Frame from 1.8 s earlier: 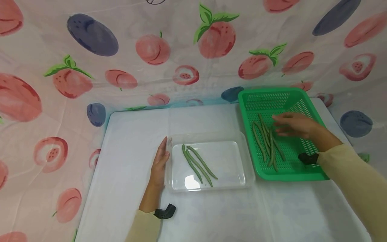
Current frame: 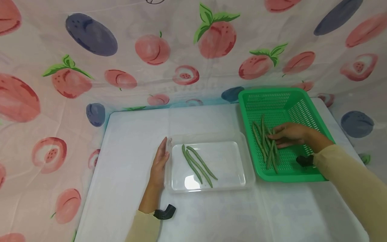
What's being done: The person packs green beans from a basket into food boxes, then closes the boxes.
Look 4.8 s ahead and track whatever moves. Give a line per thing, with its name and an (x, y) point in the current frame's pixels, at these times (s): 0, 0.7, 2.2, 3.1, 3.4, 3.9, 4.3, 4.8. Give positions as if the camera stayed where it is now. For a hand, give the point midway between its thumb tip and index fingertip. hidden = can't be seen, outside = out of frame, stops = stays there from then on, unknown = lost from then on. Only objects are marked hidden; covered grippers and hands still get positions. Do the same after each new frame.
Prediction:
green bean: (272, 151) (273, 141) (297, 117) (299, 106) (281, 111) (249, 126) (234, 140) (229, 145)
green bean: hidden hidden (274, 139) (276, 152) stops
right hand: (269, 135) (272, 130) (293, 110) (294, 92) (275, 95) (242, 113) (225, 126) (219, 131)

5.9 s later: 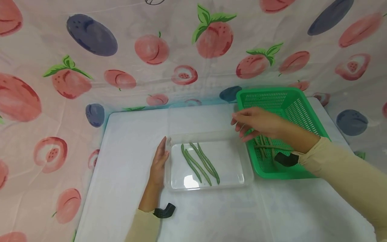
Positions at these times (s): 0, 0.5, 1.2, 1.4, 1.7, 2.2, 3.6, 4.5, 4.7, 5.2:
green bean: (273, 147) (273, 147) (273, 147) (273, 150) (274, 150) (274, 147) (265, 131) (240, 136) (239, 139) (236, 145)
right hand: (233, 120) (260, 121) (262, 142) (262, 145) (262, 147) (263, 145) (257, 117) (236, 125) (234, 127) (232, 131)

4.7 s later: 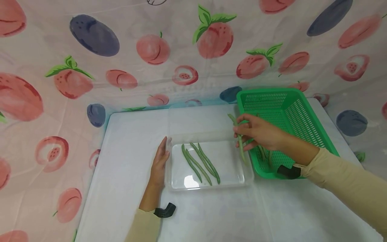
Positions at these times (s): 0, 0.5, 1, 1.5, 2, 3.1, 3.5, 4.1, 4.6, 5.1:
green bean: (240, 138) (237, 144) (218, 159) stops
green bean: (270, 155) (270, 155) (270, 155) (270, 155) (270, 155) (269, 152) (271, 140) (254, 140) (246, 146) (245, 147)
right hand: (235, 126) (233, 130) (238, 129) (266, 114) (273, 120) (263, 136) (267, 118) (247, 116) (236, 124) (234, 126)

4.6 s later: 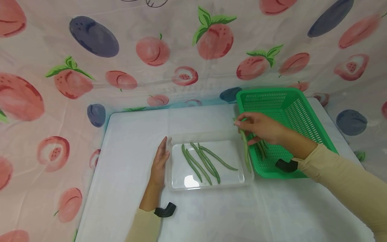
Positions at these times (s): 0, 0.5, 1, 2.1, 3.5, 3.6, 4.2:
green bean: (246, 145) (245, 146) (221, 159) stops
right hand: (236, 124) (234, 125) (233, 128) (261, 111) (257, 124) (256, 126) (255, 133)

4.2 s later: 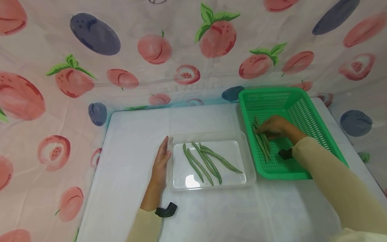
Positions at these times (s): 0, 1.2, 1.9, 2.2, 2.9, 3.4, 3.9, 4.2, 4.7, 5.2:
green bean: (262, 134) (269, 128) (255, 130) (251, 135) (243, 139) (216, 163) stops
right hand: (258, 133) (263, 121) (250, 123) (244, 127) (238, 135) (238, 137) (255, 118) (260, 118) (259, 126) (258, 139)

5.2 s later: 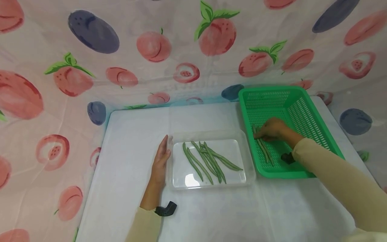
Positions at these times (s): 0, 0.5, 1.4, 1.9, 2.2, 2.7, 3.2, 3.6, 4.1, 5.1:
green bean: (264, 145) (268, 145) (276, 137) (268, 136) (259, 137) (249, 143) (247, 144) (242, 145) (228, 154) (228, 154)
right hand: (258, 138) (263, 137) (266, 121) (256, 118) (248, 121) (240, 127) (238, 130) (235, 131) (240, 128) (261, 125)

